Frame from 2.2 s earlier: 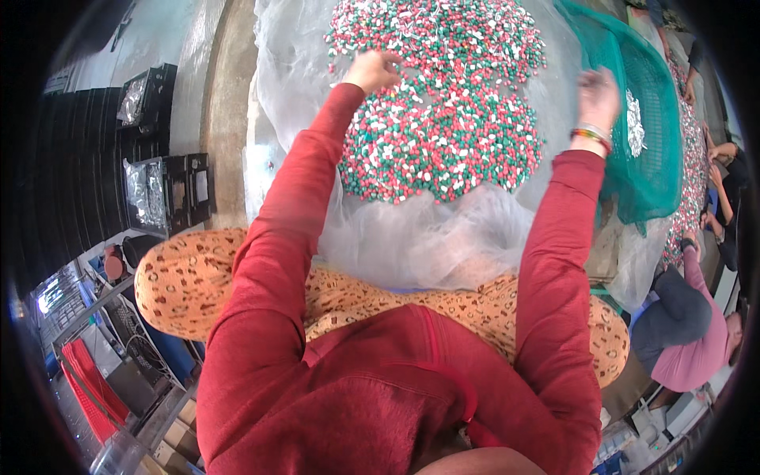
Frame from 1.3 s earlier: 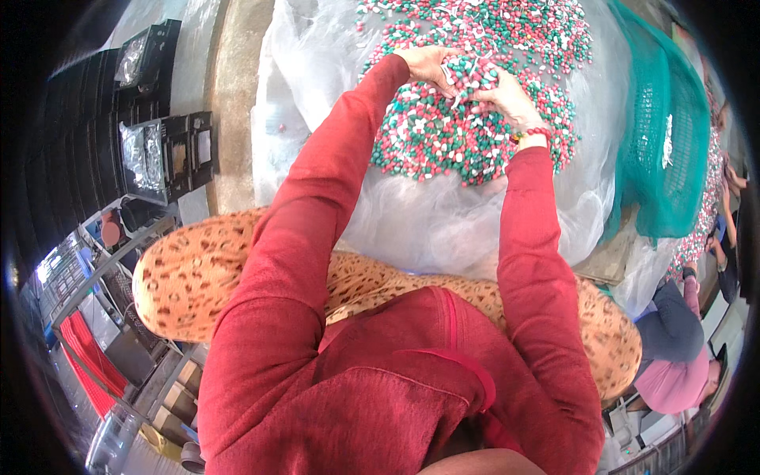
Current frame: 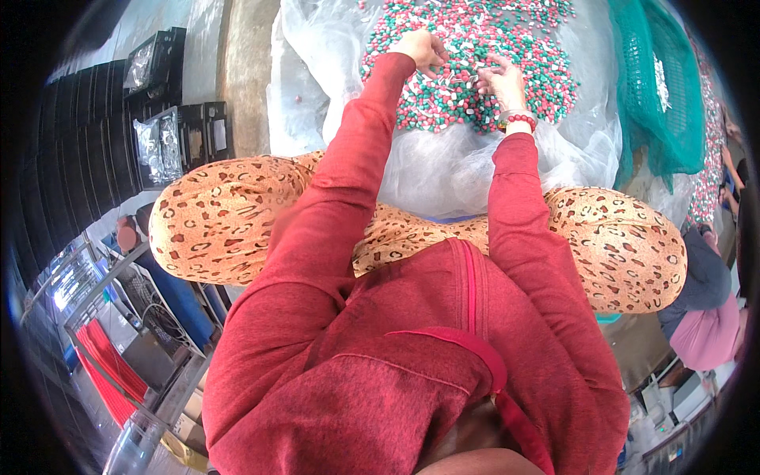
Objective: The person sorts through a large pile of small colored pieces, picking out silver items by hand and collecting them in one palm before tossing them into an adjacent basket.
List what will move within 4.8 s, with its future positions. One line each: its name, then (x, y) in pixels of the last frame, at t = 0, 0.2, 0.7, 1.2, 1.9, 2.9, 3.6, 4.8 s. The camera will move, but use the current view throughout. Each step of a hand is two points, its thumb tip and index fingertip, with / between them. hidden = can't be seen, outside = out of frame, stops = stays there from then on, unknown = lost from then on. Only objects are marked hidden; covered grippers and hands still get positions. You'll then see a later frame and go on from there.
left hand: (442, 63)/(447, 59) (442, 65)/(448, 61) (446, 79)/(433, 73) (422, 43)/(414, 54) (447, 65)/(432, 61) (457, 80)/(443, 72) (462, 97)/(455, 87) (433, 112)/(428, 102)
right hand: (483, 67)/(484, 54) (478, 75)/(482, 68) (475, 62)/(477, 58) (456, 85)/(464, 84) (469, 75)/(475, 75) (502, 59)/(501, 56) (492, 61)/(495, 57) (536, 47)/(529, 55)

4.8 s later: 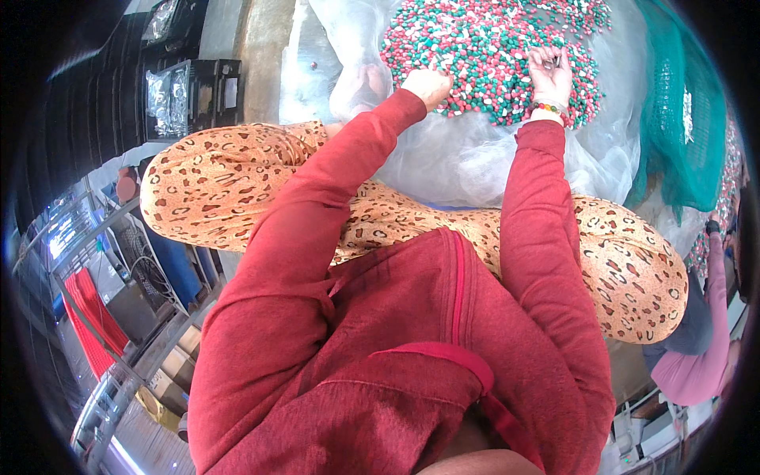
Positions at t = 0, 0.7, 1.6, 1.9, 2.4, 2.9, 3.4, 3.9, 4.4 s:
bunch of small silver pieces: (549, 64) hidden (551, 53) (525, 57) (533, 63) (542, 68) (550, 74) hidden hidden
left hand: (449, 96)/(445, 86) (478, 7)/(474, 25) outside (458, 31)/(449, 26) (448, 24)/(455, 16) outside/(458, 10) (488, 52)/(485, 43) (483, 50)/(478, 45) (457, 35)/(450, 36)
right hand: (566, 49)/(558, 55) (518, 42)/(518, 48) (555, 32)/(546, 36) (517, 35)/(510, 38) (518, 39)/(512, 42) (492, 53)/(499, 52) (559, 59)/(552, 62) (556, 44)/(547, 56) (496, 43)/(505, 44)

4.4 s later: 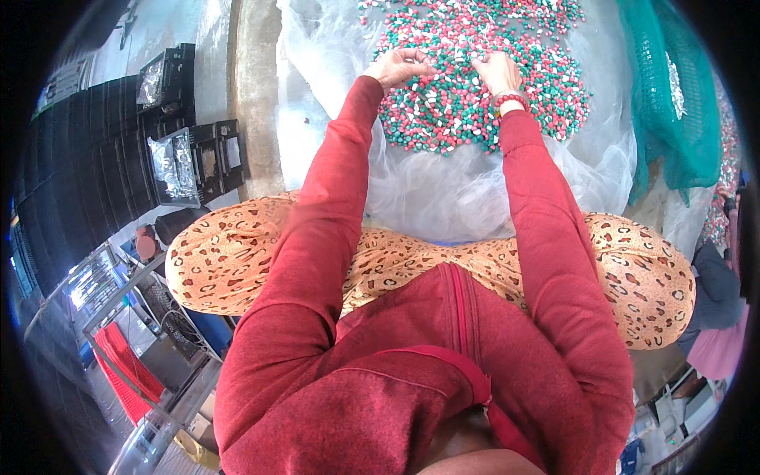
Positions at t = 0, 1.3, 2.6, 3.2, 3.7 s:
left hand: (434, 68)/(429, 69) (470, 62)/(455, 53) (443, 21)/(437, 30) (443, 53)/(431, 46) (376, 11)/(383, 24)
right hand: (475, 64)/(484, 62) (487, 65)/(492, 63) (493, 51)/(481, 56) (490, 74)/(487, 68) (476, 61)/(480, 63)

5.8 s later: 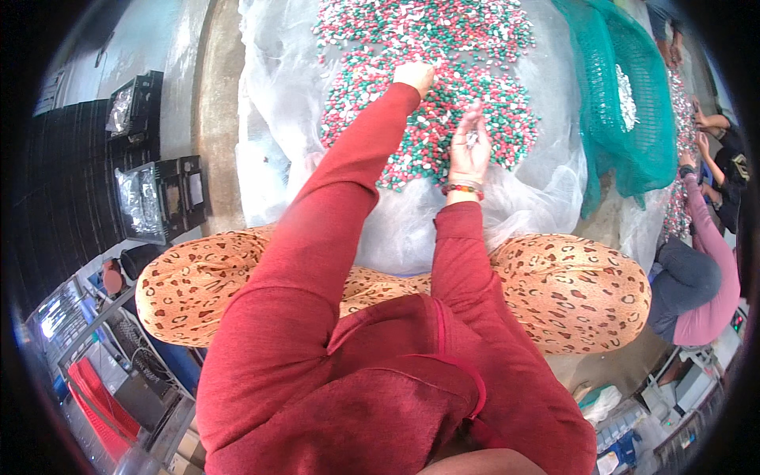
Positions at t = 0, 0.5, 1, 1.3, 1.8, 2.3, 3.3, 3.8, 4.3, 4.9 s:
bunch of small silver pieces: (471, 139) (454, 129) (458, 124) (460, 120) (462, 114) (478, 123) (488, 132) (488, 139) (501, 140) (484, 135)
bunch of small silver pieces: hidden hidden (372, 89) (397, 87) hidden hidden hidden hidden hidden hidden
left hand: (433, 80)/(430, 73) (436, 100)/(439, 99) (385, 68)/(388, 74) (402, 63)/(420, 70) (450, 48)/(461, 61) (455, 109)/(452, 114) (447, 71)/(451, 66) (412, 114)/(410, 110) (414, 128)/(416, 118) (445, 89)/(453, 75)
right hand: (488, 119)/(486, 104) (450, 105)/(442, 101) (447, 104)/(446, 105) (461, 100)/(451, 96) (473, 97)/(459, 89) (487, 103)/(483, 98) (501, 107)/(493, 125) (503, 119)/(494, 132) (520, 118)/(509, 132) (502, 113)/(495, 126)

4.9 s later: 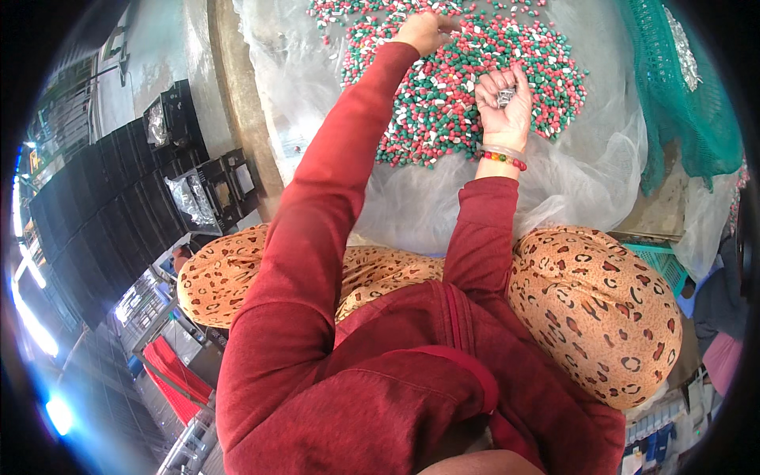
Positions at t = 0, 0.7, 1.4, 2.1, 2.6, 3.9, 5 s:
bunch of small silver pieces: (506, 97) (513, 99) (514, 97) (515, 99) (516, 100) (559, 105) (565, 109)
left hand: (459, 49)/(466, 33) (400, 87)/(419, 77) (390, 70)/(403, 69) (389, 68)/(386, 71) (377, 64)/(372, 60) (450, 60)/(444, 54) (430, 42)/(434, 36)
right hand: (524, 70)/(517, 85) (527, 71)/(522, 92) (528, 68)/(525, 89) (530, 70)/(526, 92) (533, 72)/(527, 93) (579, 83)/(572, 98) (586, 91)/(577, 105)

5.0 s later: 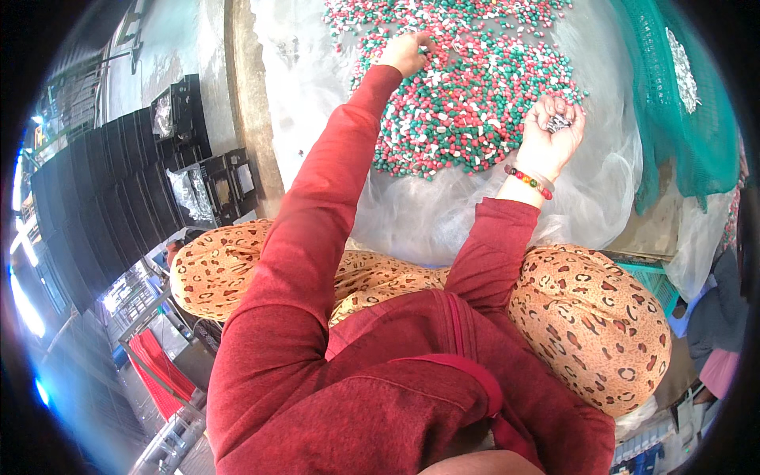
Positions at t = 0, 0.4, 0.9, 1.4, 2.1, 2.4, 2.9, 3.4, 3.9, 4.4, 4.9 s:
bunch of small silver pieces: (557, 122) (544, 118) (499, 110) (508, 114) (520, 114) stops
left hand: (426, 54)/(431, 48) (448, 55)/(448, 47) (466, 47)/(462, 43) (454, 45)/(447, 38) (402, 31)/(405, 27) (405, 32)/(405, 27) (421, 17)/(411, 18) (414, 20)/(406, 20) (481, 40)/(484, 31) (447, 63)/(445, 56) (432, 64)/(424, 68)
right hand: (579, 104)/(569, 118) (567, 98)/(557, 113) (517, 85)/(506, 98) (527, 91)/(517, 102) (536, 86)/(525, 103) (537, 88)/(528, 105) stops

